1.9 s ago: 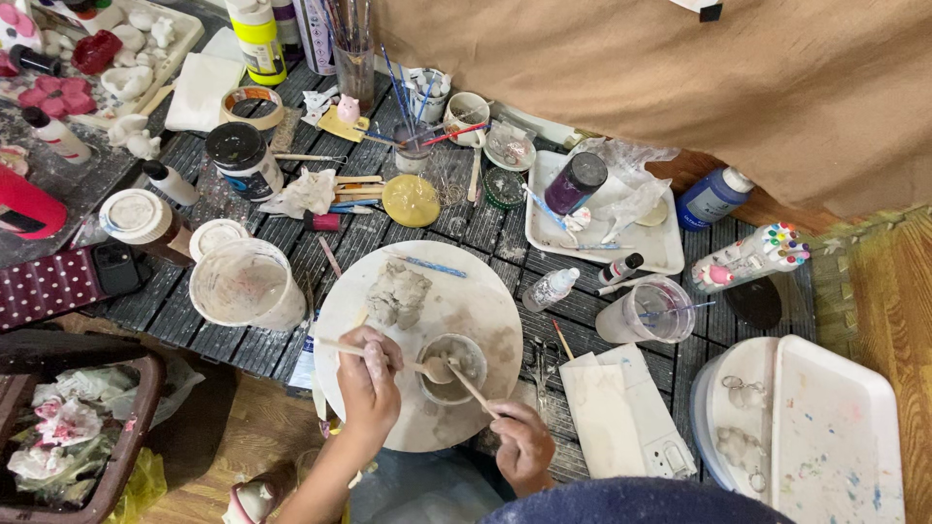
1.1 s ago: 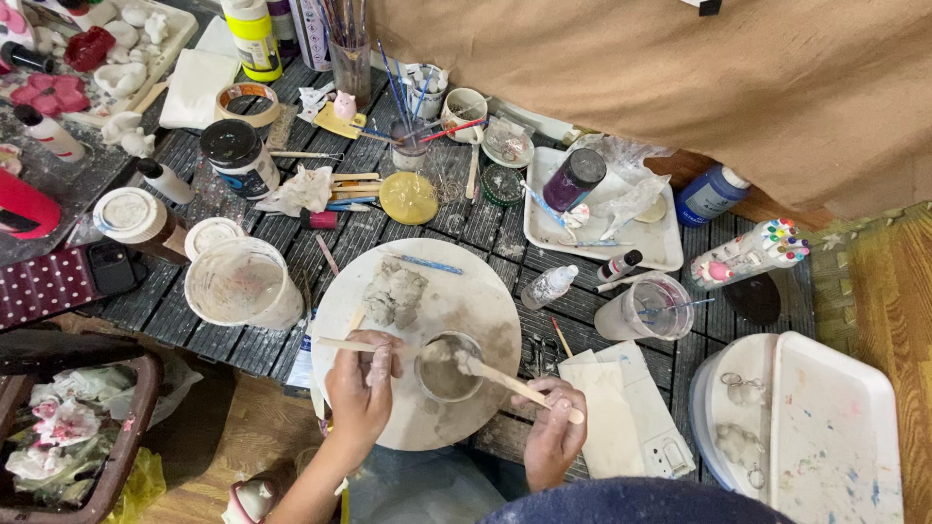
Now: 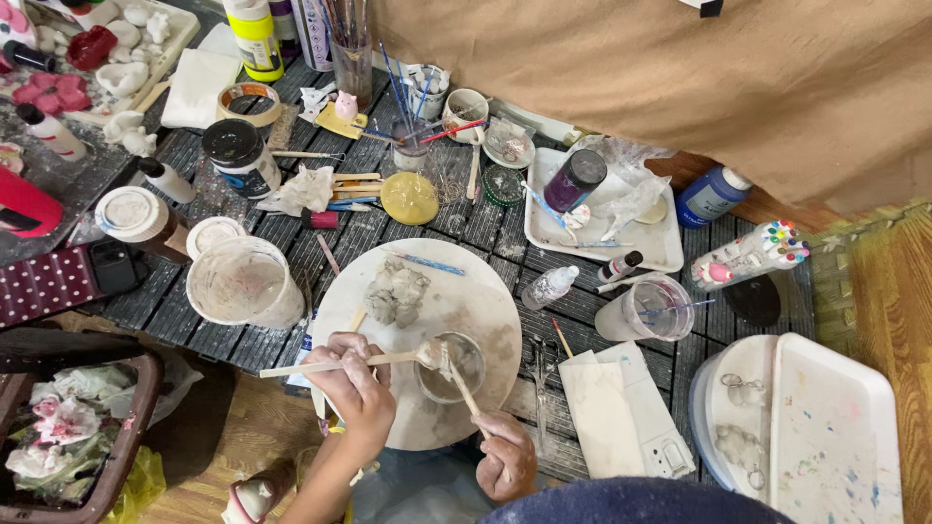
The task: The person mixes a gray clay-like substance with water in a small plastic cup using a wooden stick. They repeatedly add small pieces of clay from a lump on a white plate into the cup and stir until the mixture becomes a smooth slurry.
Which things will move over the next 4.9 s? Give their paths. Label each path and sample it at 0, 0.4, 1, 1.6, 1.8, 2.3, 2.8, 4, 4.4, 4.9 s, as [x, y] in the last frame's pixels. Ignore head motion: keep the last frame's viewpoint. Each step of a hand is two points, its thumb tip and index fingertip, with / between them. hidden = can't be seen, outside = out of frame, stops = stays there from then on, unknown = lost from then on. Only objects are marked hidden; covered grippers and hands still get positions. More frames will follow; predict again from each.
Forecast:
wooden spoon: [352, 362] [353, 370] [348, 375] [352, 375] [352, 374] [350, 374] [353, 372] [414, 352] [493, 356] [507, 380]
flat wooden knife-shaped stick: [465, 392] [461, 384] [503, 377] [511, 383] [535, 381] [538, 378] [541, 365] [494, 320] [491, 312] [491, 312]
left hand: [357, 354]/[342, 359] [355, 361]/[340, 367] [346, 369]/[330, 368] [352, 369]/[338, 363] [353, 368]/[337, 363] [351, 366]/[338, 362] [354, 365]/[342, 361] [417, 350]/[419, 340] [484, 397]/[469, 340] [454, 407]/[420, 321]
right hand: [485, 448]/[486, 436] [477, 442]/[479, 434] [537, 402]/[528, 389] [567, 396]/[553, 395] [590, 390]/[576, 389] [594, 397]/[580, 392] [583, 353]/[566, 347] [515, 337]/[522, 320] [495, 356]/[492, 347] [518, 384]/[512, 379]

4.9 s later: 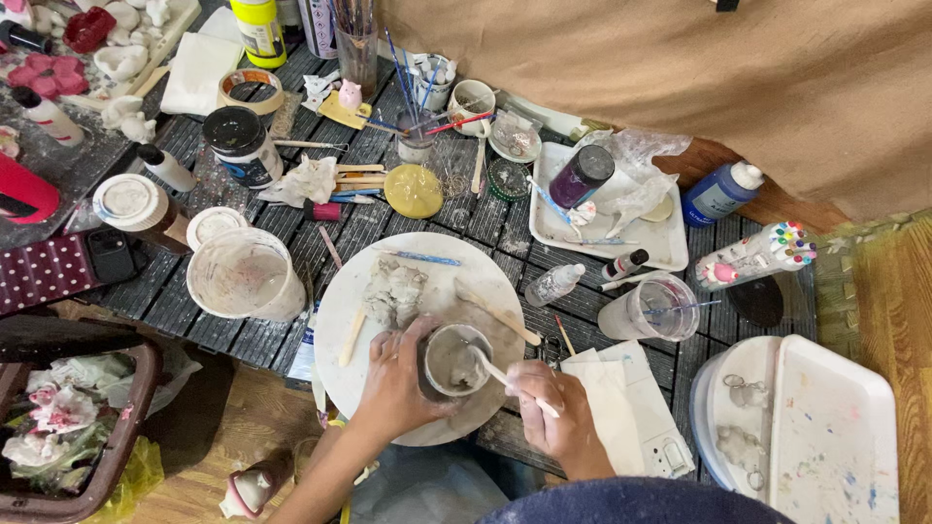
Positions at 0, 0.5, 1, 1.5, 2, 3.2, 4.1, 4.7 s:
wooden spoon: [513, 383] [544, 378] [521, 386] [521, 388] [509, 389] [535, 372] [516, 375] [518, 376]
right hand: [523, 387]/[518, 382] [590, 386]/[572, 376] [546, 395]/[533, 390] [549, 398]/[532, 393] [521, 402]/[512, 396] [569, 377]/[556, 368] [551, 380]/[537, 370] [551, 376]/[536, 373]

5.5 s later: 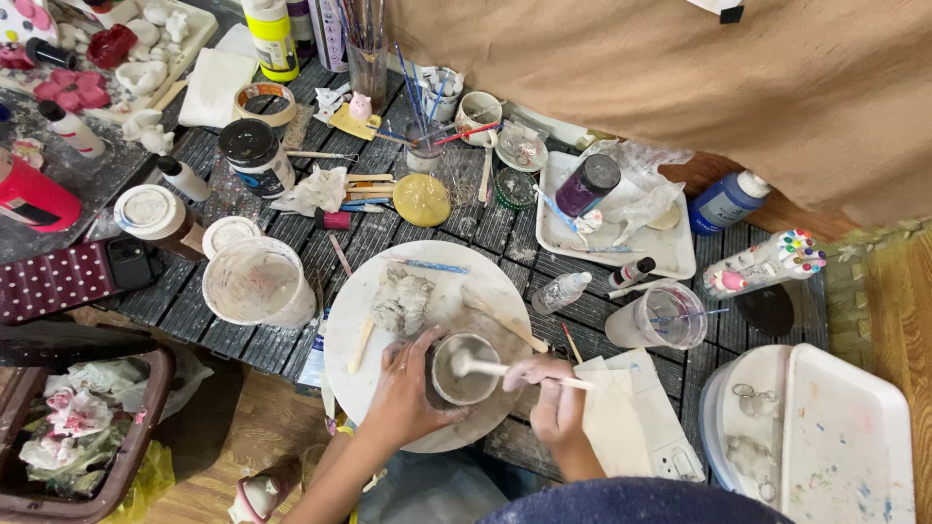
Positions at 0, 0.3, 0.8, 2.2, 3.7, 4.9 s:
right hand: [555, 379]/[541, 374] [553, 376]/[539, 373] [558, 376]/[540, 373] [555, 372]/[534, 367] [535, 378]/[527, 376] [525, 379]/[515, 379]

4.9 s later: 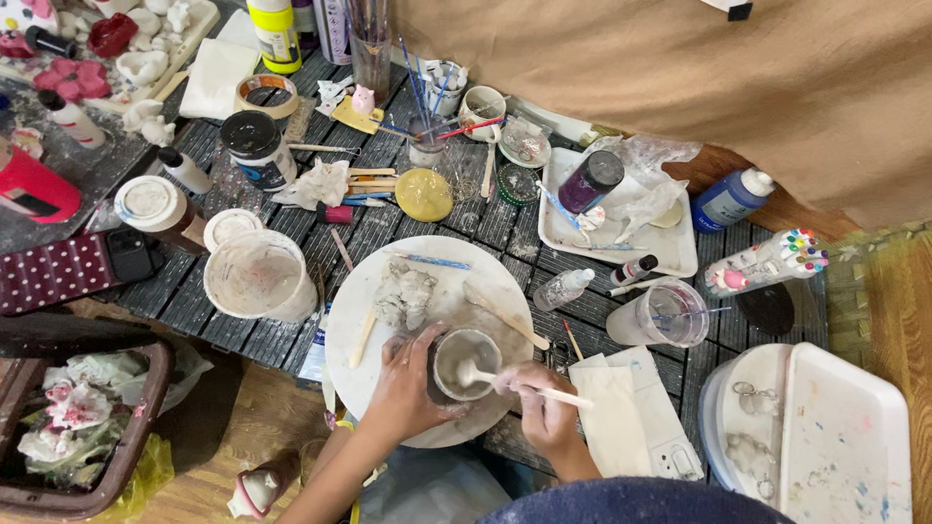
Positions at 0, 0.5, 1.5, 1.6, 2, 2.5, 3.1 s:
wooden spoon: [524, 387] [527, 379] [535, 371] [522, 375] [536, 363] [528, 363] [541, 369]

